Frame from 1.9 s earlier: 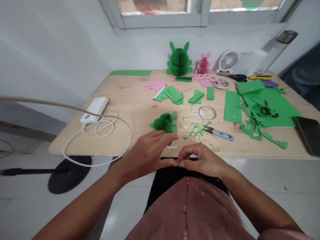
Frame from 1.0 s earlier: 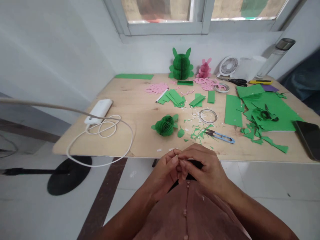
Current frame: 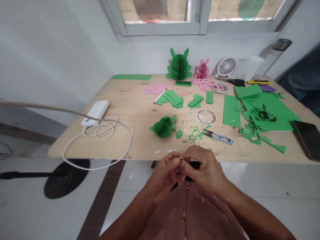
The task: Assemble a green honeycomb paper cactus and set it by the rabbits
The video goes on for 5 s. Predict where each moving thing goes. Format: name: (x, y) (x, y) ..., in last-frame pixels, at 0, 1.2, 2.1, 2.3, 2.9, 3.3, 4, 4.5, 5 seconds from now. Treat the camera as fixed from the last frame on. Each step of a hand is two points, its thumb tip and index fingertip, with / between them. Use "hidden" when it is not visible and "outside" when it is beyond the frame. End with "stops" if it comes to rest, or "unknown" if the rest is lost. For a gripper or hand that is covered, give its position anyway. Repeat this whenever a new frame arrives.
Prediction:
left hand: (182, 160)/(183, 159) (180, 158)/(179, 155) (180, 157)/(183, 159) (180, 158)/(182, 160) (180, 156)/(175, 155) (181, 157)/(174, 154) (179, 158)/(171, 151) (178, 158)/(172, 148) (175, 160)/(176, 146)
right hand: (183, 161)/(181, 169) (181, 157)/(178, 166) (179, 161)/(181, 163) (179, 162)/(181, 163) (180, 156)/(177, 162) (183, 154)/(177, 159) (181, 156)/(181, 161) (179, 158)/(178, 161) (176, 160)/(178, 163)

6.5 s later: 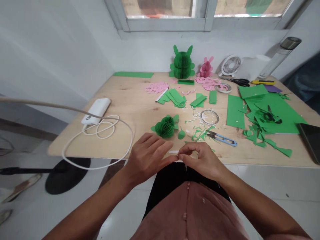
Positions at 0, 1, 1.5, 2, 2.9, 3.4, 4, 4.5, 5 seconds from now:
small white tape piece: (179, 160) (179, 161) (178, 161) (178, 162) (179, 155) (180, 152) (178, 153) (178, 152) (177, 150)
left hand: (177, 156)/(173, 148) (178, 157)/(173, 153) (177, 159)/(172, 159) (173, 162)/(172, 164) (177, 156)/(178, 156) (179, 154)/(180, 153) (179, 154)/(178, 156) (177, 153)/(176, 155) (176, 150)/(175, 153)
right hand: (181, 156)/(178, 160) (180, 158)/(179, 161) (181, 160)/(179, 163) (183, 162)/(181, 166) (180, 153)/(179, 157) (182, 151)/(181, 155) (182, 152)/(180, 157) (180, 152)/(179, 156) (182, 148)/(180, 154)

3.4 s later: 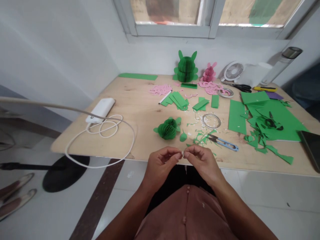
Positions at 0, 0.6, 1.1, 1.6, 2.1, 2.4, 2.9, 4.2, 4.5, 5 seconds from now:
small white tape piece: (182, 154) (181, 155) (180, 155) (179, 152) (182, 152) (182, 152) (180, 152) (196, 149) (199, 150) (199, 151)
left hand: (182, 156)/(182, 155) (181, 157)/(180, 158) (179, 155)/(179, 157) (178, 152)/(178, 155) (180, 155)/(182, 155) (180, 155)/(183, 156) (179, 155)/(180, 156) (182, 152)/(183, 149) (184, 146)/(186, 143) (185, 142)/(187, 138)
right hand: (184, 153)/(183, 157) (184, 155)/(182, 159) (182, 154)/(181, 159) (184, 151)/(182, 156) (187, 154)/(182, 154) (186, 153)/(182, 156) (185, 153)/(180, 156) (196, 149)/(195, 151) (200, 151)/(198, 153) (201, 151)/(199, 153)

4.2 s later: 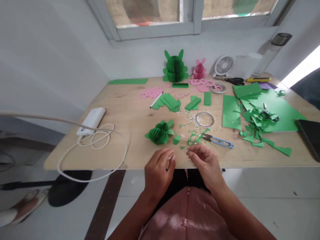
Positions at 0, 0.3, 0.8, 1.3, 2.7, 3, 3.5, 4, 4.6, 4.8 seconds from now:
green honeycomb paper figure: (160, 133) (160, 133) (160, 129) (158, 130) (152, 127) (151, 127) (150, 125) (150, 125) stops
small white tape piece: (187, 153) (191, 153) (192, 153) (192, 154) (169, 131) (166, 126) (158, 118) (151, 116) (148, 117) (148, 118)
left hand: (173, 157)/(175, 153) (176, 150)/(178, 146) (178, 145)/(180, 141) (174, 146)/(178, 141) (154, 139)/(153, 131) (149, 131)/(147, 125) (147, 130)/(143, 123) stops
right hand: (188, 152)/(187, 154) (192, 154)/(191, 156) (194, 153)/(192, 156) (193, 154)/(191, 157) (169, 131)/(171, 133) (166, 126)/(168, 128) (159, 117)/(162, 119) (152, 116)/(154, 117) (149, 117)/(151, 118) (149, 119)/(150, 120)

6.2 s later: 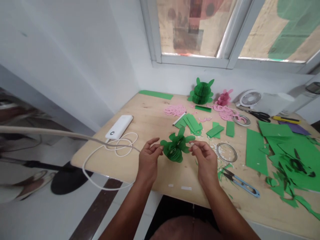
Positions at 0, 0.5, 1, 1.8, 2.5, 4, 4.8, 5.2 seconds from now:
green honeycomb paper figure: (176, 146) (178, 147) (179, 146) (182, 146) (184, 151) (183, 154) (182, 158) (182, 160)
left hand: (165, 147)/(158, 139) (166, 149)/(162, 144) (169, 149)/(163, 145) (173, 148)/(167, 145) (173, 151)/(168, 147) (178, 173)/(185, 171) (178, 177)/(186, 175) (179, 178)/(185, 178)
right hand: (193, 145)/(192, 145) (199, 158)/(199, 158) (193, 162)/(192, 163) (195, 158)/(194, 157) (203, 150)/(201, 150) (191, 158)/(187, 161) (193, 160)/(189, 164) (190, 161)/(189, 166)

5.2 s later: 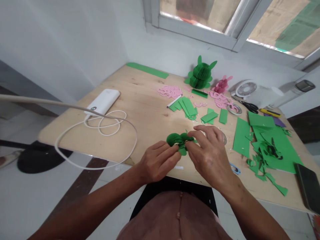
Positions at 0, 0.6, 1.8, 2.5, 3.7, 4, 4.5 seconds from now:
green honeycomb paper figure: (180, 141) (180, 143) (179, 144) (178, 145) (185, 142) (184, 136) (183, 129)
left hand: (176, 159)/(182, 159) (177, 160)/(182, 160) (175, 164)/(180, 162) (174, 160)/(179, 159) (171, 140)/(164, 137) (171, 137)/(162, 134) (171, 137)/(164, 131)
right hand: (188, 143)/(186, 148) (186, 145)/(187, 151) (184, 149)/(183, 154) (184, 156)/(181, 155) (208, 145)/(214, 130) (198, 147)/(208, 134) (187, 143)/(203, 126)

